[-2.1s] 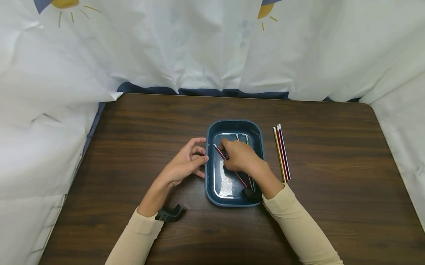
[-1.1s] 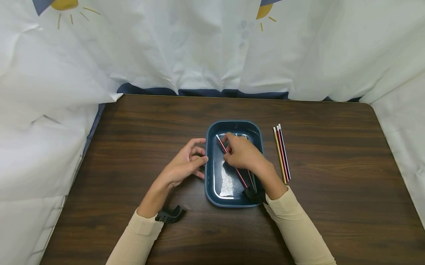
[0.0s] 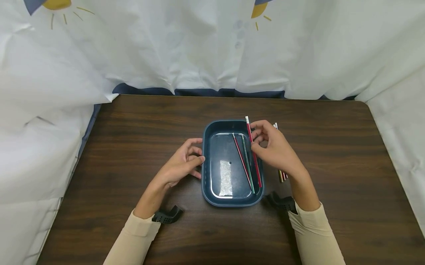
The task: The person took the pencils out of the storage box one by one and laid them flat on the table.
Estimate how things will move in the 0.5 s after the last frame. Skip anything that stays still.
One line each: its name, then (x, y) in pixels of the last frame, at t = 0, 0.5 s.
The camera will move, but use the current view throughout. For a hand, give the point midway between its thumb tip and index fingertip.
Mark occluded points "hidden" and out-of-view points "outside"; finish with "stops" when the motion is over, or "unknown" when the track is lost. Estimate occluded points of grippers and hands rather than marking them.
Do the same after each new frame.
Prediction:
red and black striped pencil: (254, 152) (268, 146)
right hand: (246, 137) (262, 130)

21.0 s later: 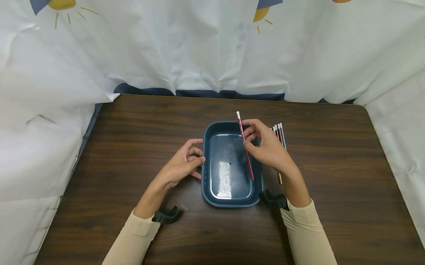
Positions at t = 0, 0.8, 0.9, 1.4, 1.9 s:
red and black striped pencil: (246, 146) (260, 145) (264, 143) (284, 141) (294, 142)
right hand: (237, 134) (253, 132) (257, 131) (279, 127) (290, 128)

